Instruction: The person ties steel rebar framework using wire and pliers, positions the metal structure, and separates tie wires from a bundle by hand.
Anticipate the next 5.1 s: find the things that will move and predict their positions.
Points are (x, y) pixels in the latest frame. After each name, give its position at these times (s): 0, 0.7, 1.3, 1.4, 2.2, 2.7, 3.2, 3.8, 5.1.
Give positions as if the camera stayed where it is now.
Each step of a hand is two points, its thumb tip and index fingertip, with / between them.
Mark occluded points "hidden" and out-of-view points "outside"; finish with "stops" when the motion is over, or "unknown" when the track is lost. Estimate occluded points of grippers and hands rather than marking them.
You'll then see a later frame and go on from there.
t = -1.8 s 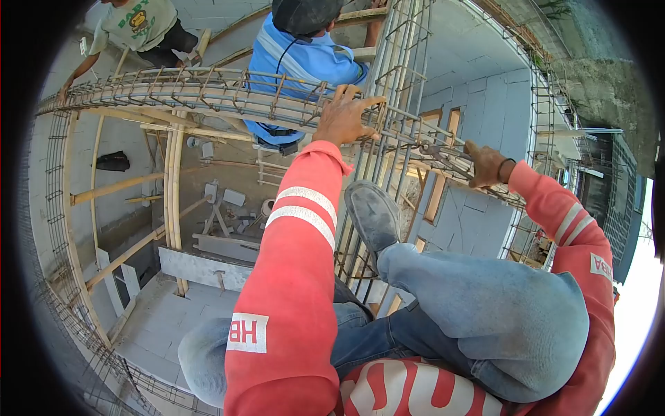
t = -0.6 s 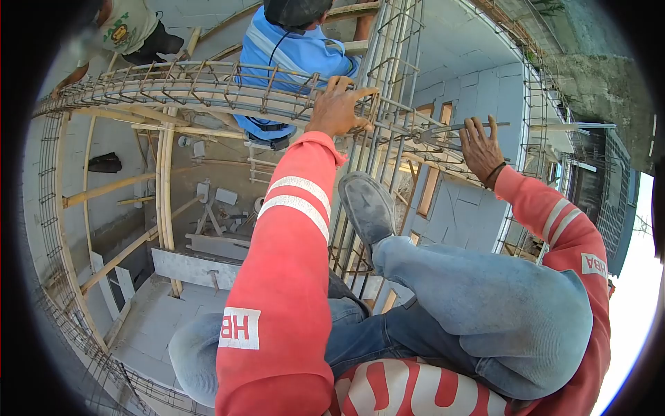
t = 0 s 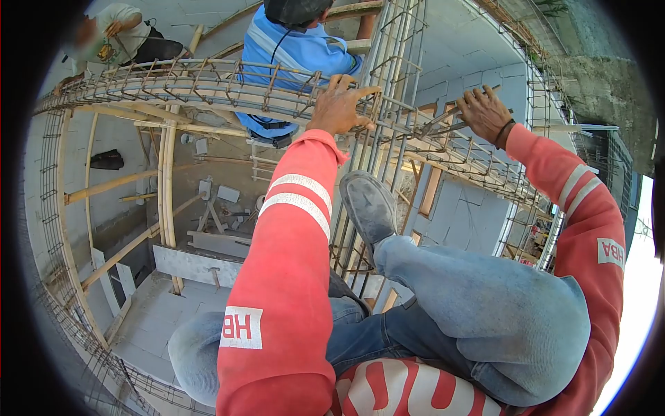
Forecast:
long-handled steel pliers: (449, 122) (444, 148) (449, 142) (449, 141) (450, 133) (456, 151) (448, 160) (356, 110) (202, 74)
thin tie wire: hidden hidden hidden hidden hidden hidden hidden (382, 82) (375, 175)
right hand: (465, 116)/(463, 101) (459, 169)/(469, 174) (483, 157)/(482, 154) (482, 157)/(481, 155) (482, 135)/(480, 118) (473, 162)/(476, 175) (461, 201)/(438, 186) (383, 89)/(377, 87) (382, 164)/(377, 170)

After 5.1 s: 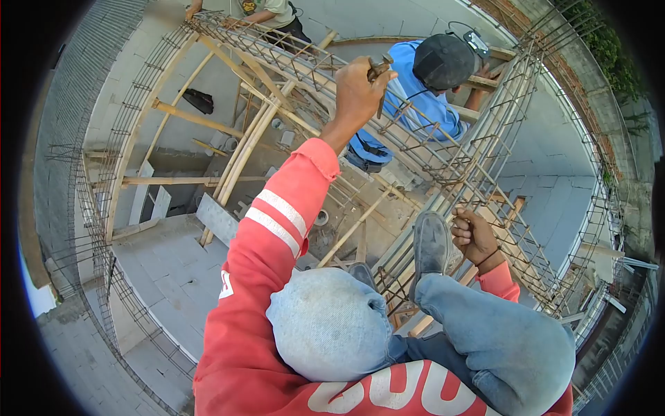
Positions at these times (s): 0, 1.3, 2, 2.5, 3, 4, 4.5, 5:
long-handled steel pliers: (378, 81) (399, 131) (403, 139) (406, 145) stops
thin tie wire: (453, 216) (469, 203) (463, 166) (498, 165) (447, 185) (440, 198) (449, 194) (529, 145)
left hand: (394, 76)/(378, 74) (426, 130)/(414, 121) (447, 125)/(453, 131) (485, 166)/(480, 163) (448, 170)/(454, 174) (429, 179)/(438, 181) (444, 168)/(445, 174) (533, 115)/(530, 128)
right hand: (461, 210)/(456, 213) (474, 203)/(467, 205) (478, 183)/(469, 182) (515, 166)/(518, 167) (462, 184)/(443, 195) (447, 204)/(427, 214) (458, 207)/(444, 211) (532, 168)/(515, 165)

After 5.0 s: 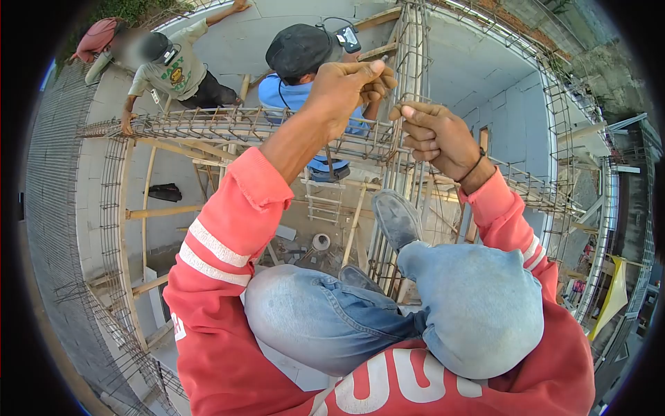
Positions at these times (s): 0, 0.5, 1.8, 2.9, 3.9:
thin tie wire: (395, 92) (409, 124) (401, 120) (405, 123) (398, 123)
left hand: (380, 64)/(390, 76) (379, 113)/(370, 105) (398, 120)/(399, 116) (402, 116)/(395, 105) (401, 143)/(390, 135)
right hand: (408, 109)/(391, 117) (437, 143)/(437, 142) (408, 131)/(409, 128) (405, 128)/(413, 130) (403, 121)/(409, 119)

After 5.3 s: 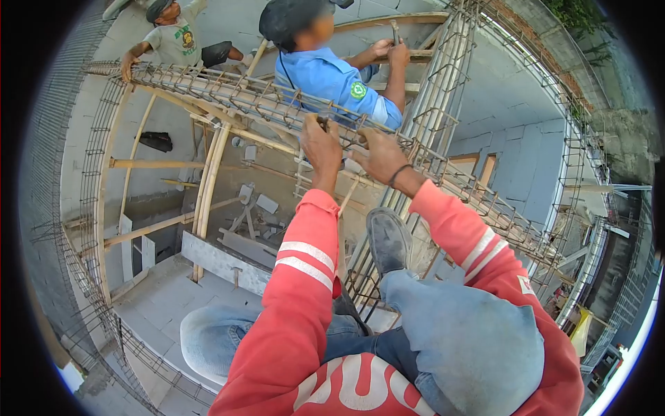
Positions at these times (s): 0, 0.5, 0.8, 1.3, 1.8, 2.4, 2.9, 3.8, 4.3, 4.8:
long-handled steel pliers: (323, 133) (417, 72) (465, 141) (451, 150) (447, 150) (444, 145) (441, 145) (448, 147) (459, 140) (461, 164)
thin tie wire: hidden hidden (431, 148) (426, 151) (417, 149) stops
left hand: (333, 121)/(320, 118) (398, 118)/(382, 108) (415, 157)/(405, 150) (409, 153)/(409, 152) (401, 165)/(399, 155) (406, 190)/(386, 161) (419, 178)/(402, 148) (424, 173)/(403, 143) stops
right hand: (351, 155)/(361, 132) (428, 95)/(420, 81) (483, 146)/(473, 136) (466, 153)/(459, 138) (465, 151)/(455, 136) (466, 145)/(450, 132) (460, 143)/(453, 135) (464, 157)/(455, 143) (465, 145)/(465, 128) (459, 178)/(463, 173)

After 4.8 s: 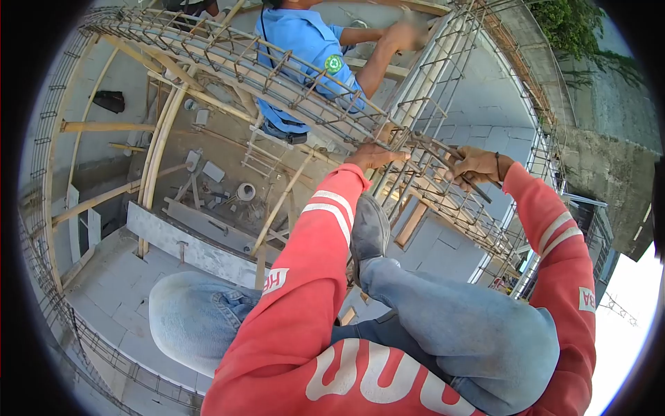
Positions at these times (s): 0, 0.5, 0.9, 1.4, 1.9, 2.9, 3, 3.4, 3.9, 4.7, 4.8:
long-handled steel pliers: (449, 159) (451, 139) (451, 140) (448, 139) (440, 131) (445, 117) (446, 122) (446, 122) (445, 150) (443, 134) (442, 133)
left hand: (409, 158)/(390, 127) (407, 157)/(388, 126) (408, 157)/(388, 127) (407, 156)/(381, 131) (408, 156)/(389, 126) (407, 156)/(388, 126) (408, 156)/(389, 126) (406, 156)/(388, 126) (406, 156)/(390, 125) (392, 176)/(376, 151) (382, 183)/(367, 156)
right hand: (450, 175)/(452, 170) (465, 147)/(464, 133) (463, 154)/(465, 137) (461, 147)/(461, 134) (463, 134)/(460, 127) (464, 115)/(449, 96) (469, 119)/(457, 102) (470, 117)/(465, 106) (465, 166)/(466, 159) (469, 139)/(466, 126) (469, 134)/(467, 122)

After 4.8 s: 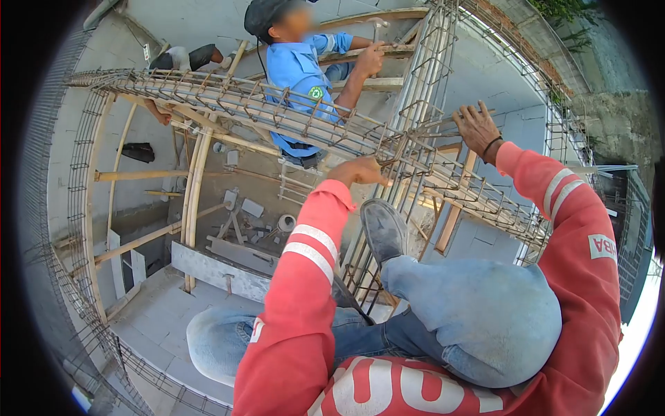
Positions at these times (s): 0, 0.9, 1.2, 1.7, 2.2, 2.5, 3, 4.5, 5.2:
long-handled steel pliers: (439, 129) (433, 125) (436, 127) (437, 130) (432, 122) (429, 118) (435, 125) (435, 123) (433, 134)
left hand: (390, 187)/(376, 166) (307, 175)/(295, 98) (307, 186)/(297, 107) (288, 198)/(274, 118) (307, 194)/(298, 110) (310, 198)/(300, 116) (320, 202)/(302, 115) (333, 208)/(313, 122) (354, 197)/(342, 120)
right hand: (464, 123)/(458, 112) (460, 120)/(456, 118) (462, 121)/(460, 121) (460, 143)/(470, 141) (463, 127)/(445, 96) (458, 114)/(441, 85) (458, 121)/(466, 113) (463, 119)/(469, 112) (461, 139)/(462, 123)

